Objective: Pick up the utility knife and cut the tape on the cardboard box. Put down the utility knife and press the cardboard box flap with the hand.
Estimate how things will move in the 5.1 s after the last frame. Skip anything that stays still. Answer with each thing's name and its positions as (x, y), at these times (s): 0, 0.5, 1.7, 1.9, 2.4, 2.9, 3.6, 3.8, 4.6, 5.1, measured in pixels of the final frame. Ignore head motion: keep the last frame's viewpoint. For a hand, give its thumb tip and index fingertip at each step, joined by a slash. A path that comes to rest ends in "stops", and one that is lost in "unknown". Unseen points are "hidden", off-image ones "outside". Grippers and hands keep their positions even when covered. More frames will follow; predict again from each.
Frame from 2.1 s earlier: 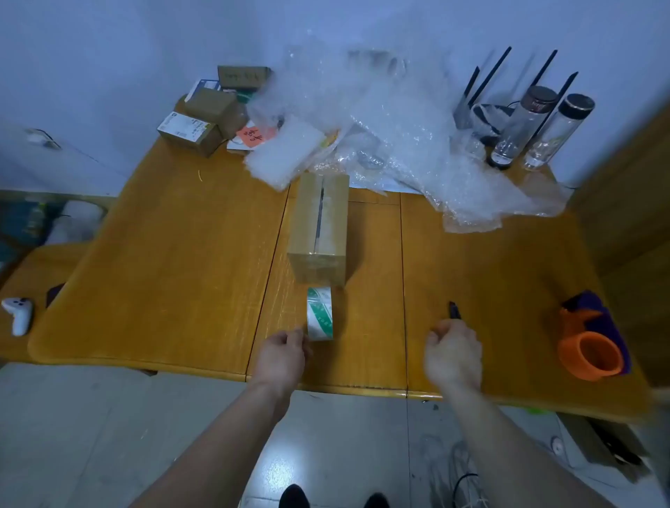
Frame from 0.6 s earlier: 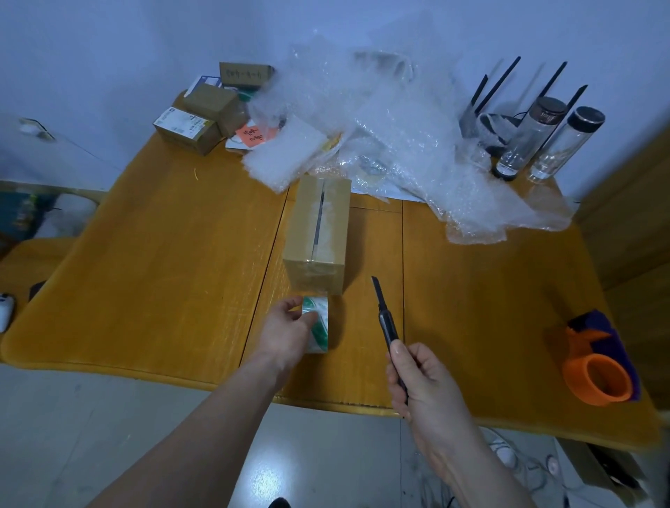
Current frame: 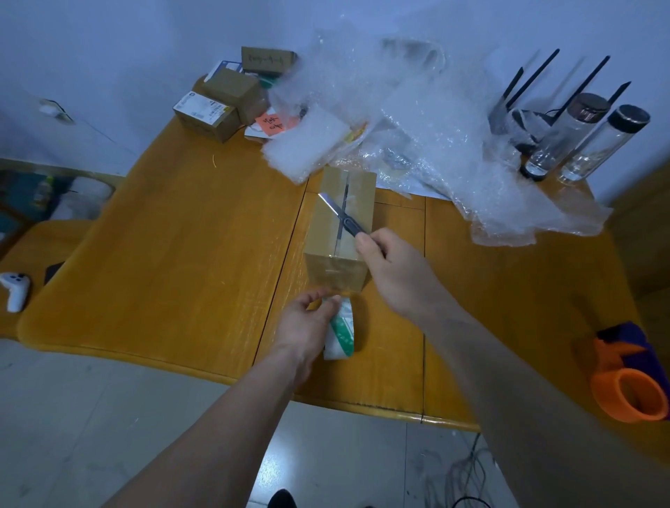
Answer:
black utility knife: (352, 225) (348, 245) (336, 243) (325, 243) (358, 279) (352, 290) (355, 289) (366, 296) (487, 352) (495, 363)
clear tape roll with green and white core: (339, 329) (336, 330) (340, 350) (338, 349) (340, 350) (342, 352) (343, 353) (344, 356) (338, 369) (335, 367)
left hand: (338, 297)/(330, 290) (339, 299)/(341, 300) (336, 314)/(345, 318) (334, 310)/(346, 317) (341, 306)/(346, 313) (339, 308)/(346, 314) (341, 310)/(348, 314) (344, 313)/(349, 314) (335, 324)/(343, 331) (331, 324)/(340, 332)
right hand: (361, 234)/(358, 254) (342, 263)/(345, 234) (342, 251)/(347, 256) (344, 245)/(339, 250) (367, 276)/(373, 268) (364, 281)/(358, 266) (373, 285)/(363, 275) (382, 294)/(369, 276) (485, 366)/(499, 369) (495, 368)/(507, 375)

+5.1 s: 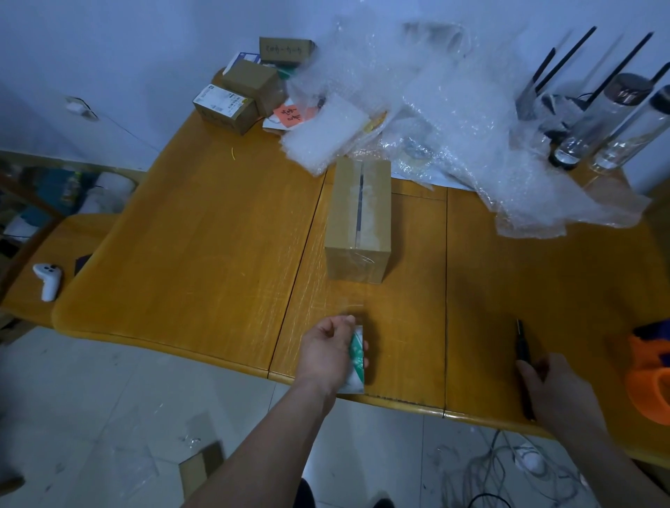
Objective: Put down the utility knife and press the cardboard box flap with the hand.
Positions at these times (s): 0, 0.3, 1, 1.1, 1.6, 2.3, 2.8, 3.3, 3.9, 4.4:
black utility knife: (523, 358) (521, 405) stops
right hand: (521, 364)/(534, 372) (476, 293)/(494, 284) (355, 256)/(359, 219) (355, 256)/(359, 219) (358, 278)/(360, 218) (349, 275)/(360, 216) (355, 269)/(358, 218) (347, 267)/(359, 216) (358, 278)/(360, 216) (348, 273)/(359, 216)

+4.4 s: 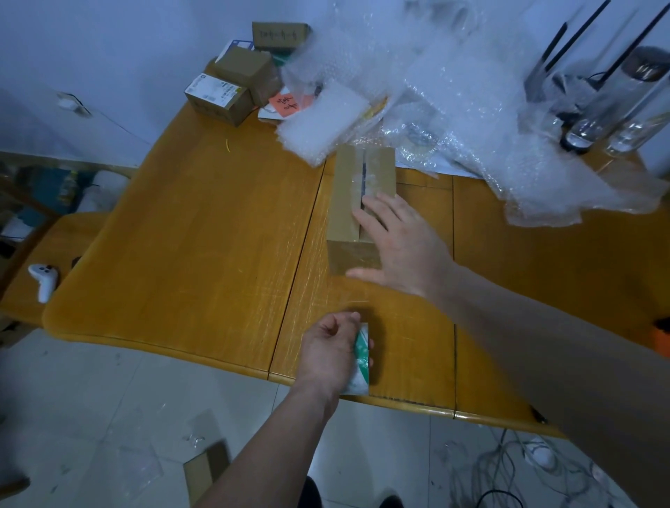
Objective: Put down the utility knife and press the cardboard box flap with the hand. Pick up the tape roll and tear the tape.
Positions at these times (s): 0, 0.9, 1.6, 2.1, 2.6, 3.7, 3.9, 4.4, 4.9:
clear tape roll with green and white core: (360, 358) (359, 358) (611, 329) hidden hidden hidden hidden hidden hidden
left hand: (356, 312)/(366, 321) (355, 312)/(364, 322) (604, 119)/(630, 184) unknown
right hand: (350, 267)/(361, 207) (368, 264)/(360, 209) unknown

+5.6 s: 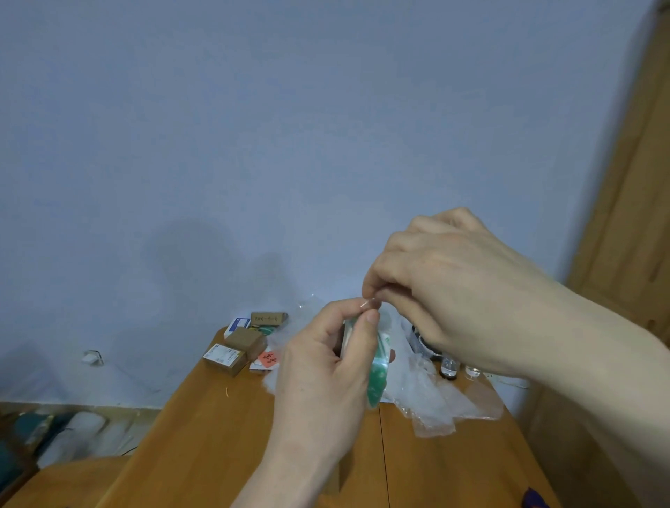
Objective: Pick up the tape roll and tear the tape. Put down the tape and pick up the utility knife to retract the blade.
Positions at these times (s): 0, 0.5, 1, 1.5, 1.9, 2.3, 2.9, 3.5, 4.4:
clear tape roll with green and white core: (374, 361) (393, 362) (396, 362) (460, 408) (503, 438) (521, 487) outside outside outside
left hand: (373, 311)/(389, 308) (387, 331)/(354, 280) (381, 325)/(365, 282) (447, 380)/(428, 349) (520, 441)/(486, 417) (512, 484)/(481, 439) outside outside outside
right hand: (376, 290)/(363, 300) (376, 293)/(371, 305) (383, 311)/(375, 312) (460, 461)/(455, 440) (510, 479)/(501, 463) outside outside outside outside

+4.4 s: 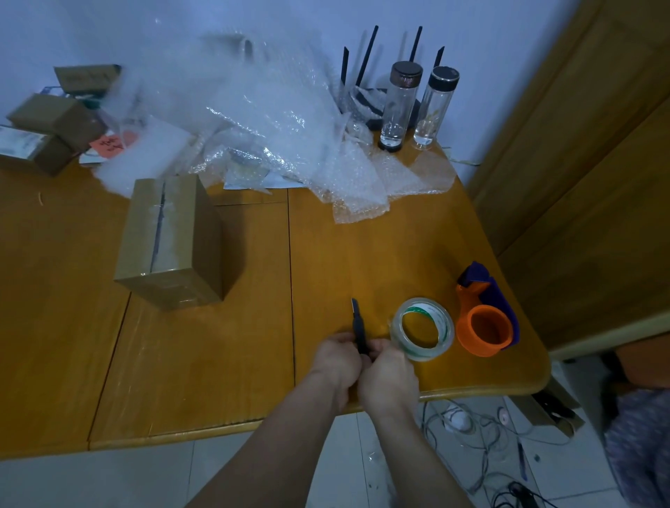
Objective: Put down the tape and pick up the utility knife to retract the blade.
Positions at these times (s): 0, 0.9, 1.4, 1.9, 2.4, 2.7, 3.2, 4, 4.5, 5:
black utility knife: (360, 337) (249, 239) hidden hidden hidden hidden hidden (352, 320) stops
left hand: (354, 358)/(356, 340) (280, 256)/(310, 243) unknown
right hand: (367, 352)/(362, 344) (306, 269)/(290, 244) outside unknown

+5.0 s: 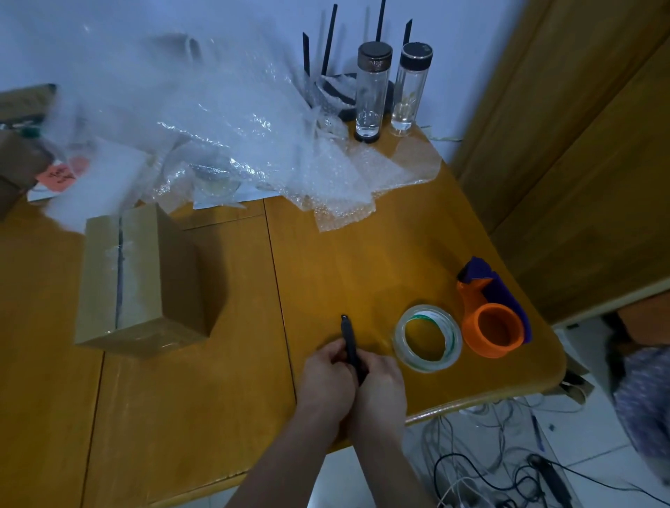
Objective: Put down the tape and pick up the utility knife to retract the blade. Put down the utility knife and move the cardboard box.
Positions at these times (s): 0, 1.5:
black utility knife: (353, 352) (285, 389)
taped brown cardboard box: (138, 280) (117, 315)
left hand: (343, 365)/(350, 336) (33, 381)/(71, 354)
right hand: (347, 366)/(354, 348) (131, 340)/(174, 326)

